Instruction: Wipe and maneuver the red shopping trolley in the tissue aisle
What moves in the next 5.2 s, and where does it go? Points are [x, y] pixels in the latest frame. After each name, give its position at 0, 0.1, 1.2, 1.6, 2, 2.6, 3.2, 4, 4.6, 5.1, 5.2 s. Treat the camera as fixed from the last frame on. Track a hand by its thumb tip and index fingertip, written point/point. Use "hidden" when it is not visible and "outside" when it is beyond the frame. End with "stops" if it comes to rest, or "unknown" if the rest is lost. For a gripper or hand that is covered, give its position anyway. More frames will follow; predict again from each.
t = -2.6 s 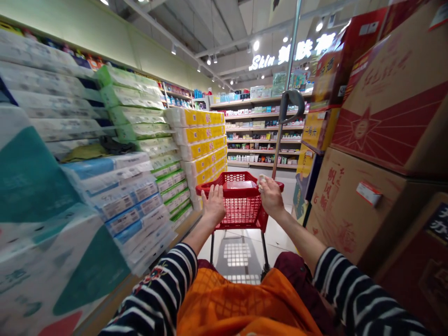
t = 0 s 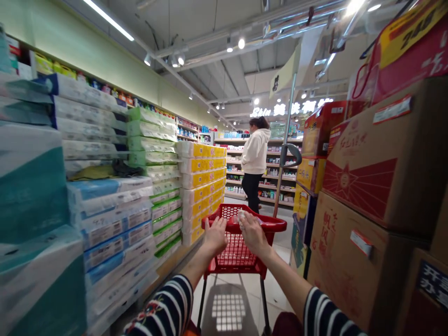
red shopping trolley: [237, 243] [235, 240] [232, 237] [230, 237] [233, 237] [237, 237] [236, 237] [232, 239] [230, 236] stops
crumpled white wipe: [240, 216] [237, 213] [234, 217] [224, 214] [247, 214] [270, 214] [243, 214] [242, 216] [250, 219] [255, 226] [251, 226]
left hand: [221, 233]/[223, 216] [223, 234]/[226, 217] [215, 241]/[219, 220] [214, 238]/[215, 219] [220, 235]/[215, 218] [218, 230]/[213, 217] [217, 232]/[214, 219] [225, 235]/[223, 224] [246, 235]/[241, 226] [246, 237]/[243, 229] [245, 237]/[242, 230]
right hand: [247, 223]/[241, 214] [243, 223]/[236, 215] [241, 227]/[234, 216] [228, 226]/[223, 215] [247, 223]/[243, 211] [269, 222]/[266, 215] [247, 226]/[241, 216] [244, 224]/[238, 217] [253, 226]/[246, 218] [259, 232]/[251, 225] [256, 235]/[249, 227]

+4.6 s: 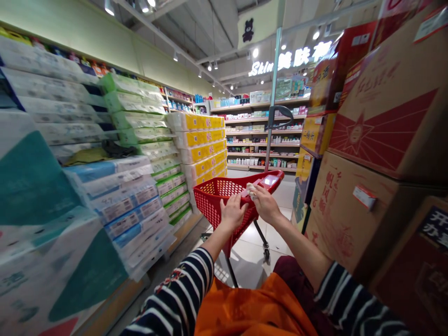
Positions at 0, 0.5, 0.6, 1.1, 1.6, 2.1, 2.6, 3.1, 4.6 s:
red shopping trolley: [231, 205] [230, 206] [229, 206] [230, 209] [230, 209] [233, 210] [234, 212] [234, 211] [226, 213]
crumpled white wipe: [250, 188] [255, 194] [251, 194] [263, 192] [262, 193] [279, 188] [267, 193] [253, 200] [231, 203]
left hand: [247, 203]/[242, 195] [247, 204]/[244, 198] [246, 205]/[243, 199] [251, 215]/[248, 200] [243, 223]/[240, 205] [241, 224]/[239, 207] [234, 225]/[234, 208] [230, 226]/[229, 210] [202, 232]/[198, 216]
right hand: [253, 194]/[246, 188] [259, 199]/[251, 194] [256, 202]/[249, 195] [266, 201]/[260, 193] [265, 201]/[261, 193] [281, 197]/[278, 189] [272, 204]/[266, 196] [258, 208]/[252, 201] [234, 213]/[228, 206]

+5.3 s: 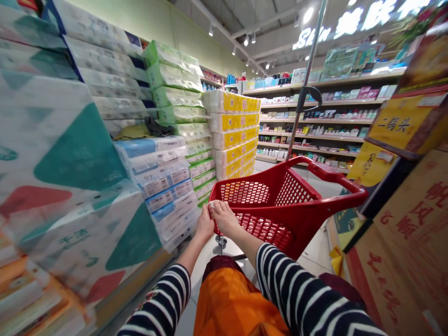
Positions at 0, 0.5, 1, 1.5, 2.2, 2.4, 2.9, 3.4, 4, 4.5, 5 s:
crumpled white wipe: [211, 205] [254, 201] [293, 195] [320, 191] [295, 196] [317, 189] [291, 195] [303, 203] [276, 205] [248, 206] [234, 205]
left hand: [211, 218]/[207, 203] [238, 225]/[240, 207] [272, 221]/[271, 201] [290, 228]/[289, 205] [284, 228]/[281, 205] [274, 226]/[272, 205] [285, 216]/[291, 195] [303, 208]/[299, 197] [270, 211]/[269, 199] [243, 210]/[242, 200] [231, 208]/[231, 199]
right hand: [216, 215]/[211, 207] [261, 212]/[254, 202] [301, 208]/[294, 197] [325, 204]/[317, 193] [305, 207]/[296, 196] [323, 201]/[316, 190] [292, 209]/[288, 195] [319, 213]/[317, 197] [293, 218]/[287, 203] [292, 222]/[287, 203] [290, 222]/[287, 204]

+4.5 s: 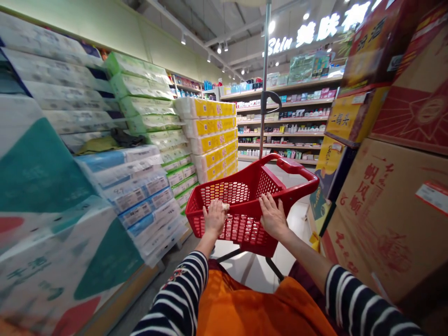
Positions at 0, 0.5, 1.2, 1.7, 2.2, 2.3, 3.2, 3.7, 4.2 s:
crumpled white wipe: [225, 206] [213, 208] [235, 205] [234, 206] [232, 207] [243, 205] [234, 199] [246, 204] [273, 190]
left hand: [220, 211]/[220, 202] [209, 211]/[209, 202] [230, 208]/[231, 200] [229, 207]/[229, 200] [228, 207]/[228, 201] [239, 207]/[239, 199] [234, 212]/[234, 198] [225, 222]/[224, 204] [227, 221]/[225, 204]
right hand: [264, 215]/[259, 199] [263, 216]/[259, 199] [264, 217]/[259, 199] [263, 219]/[257, 200] [263, 219]/[257, 200] [264, 219]/[257, 200] [238, 217]/[233, 203] [248, 210]/[245, 201] [273, 203]/[271, 190]

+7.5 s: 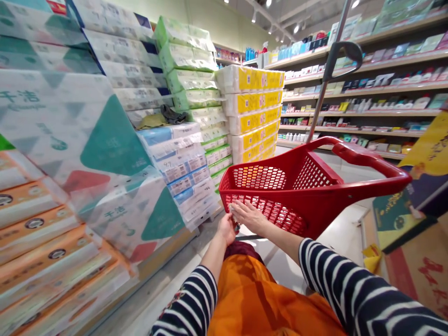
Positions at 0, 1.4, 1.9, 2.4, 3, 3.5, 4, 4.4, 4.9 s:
crumpled white wipe: [232, 207] [251, 193] [267, 192] [278, 205] [305, 208] [310, 212] [291, 197] [281, 200] [263, 212]
left hand: [231, 214]/[237, 213] [246, 222]/[243, 201] [254, 225]/[252, 204] [267, 226]/[266, 205] [284, 231]/[286, 208] [292, 234]/[295, 212] [282, 225]/[282, 204] [269, 224]/[269, 203] [253, 222]/[252, 202]
right hand: [240, 218]/[231, 210] [259, 206]/[249, 198] [274, 208]/[265, 199] [288, 217]/[278, 207] [315, 221]/[306, 209] [317, 227]/[307, 215] [301, 209]/[291, 198] [291, 215]/[280, 205] [268, 218]/[257, 211]

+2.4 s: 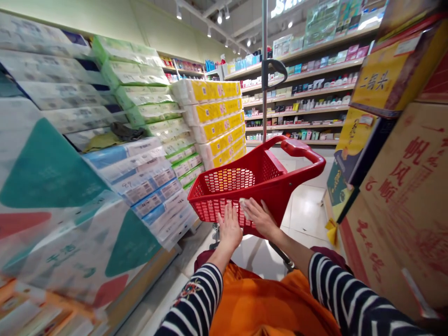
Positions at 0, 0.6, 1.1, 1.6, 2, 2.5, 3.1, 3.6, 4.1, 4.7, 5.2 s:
crumpled white wipe: [244, 203] [264, 201] [269, 204] [252, 193] [244, 198] [232, 213] [222, 212] [210, 206] [194, 202] [212, 204] [219, 195]
left hand: [237, 225]/[234, 205] [251, 226]/[250, 205] [258, 227]/[258, 206] [248, 221]/[247, 201] [238, 222]/[236, 203] [224, 225]/[221, 206] [213, 225]/[211, 207] [206, 221]/[202, 204] [195, 224]/[192, 207] [208, 222]/[205, 204] [220, 224]/[216, 205]
right hand: [253, 212]/[243, 205] [273, 210]/[264, 202] [277, 215]/[268, 207] [262, 203]/[252, 194] [255, 210]/[244, 203] [238, 218]/[227, 213] [227, 218]/[216, 215] [216, 213]/[207, 209] [199, 209]/[193, 206] [217, 211]/[209, 207] [229, 206]/[219, 201]

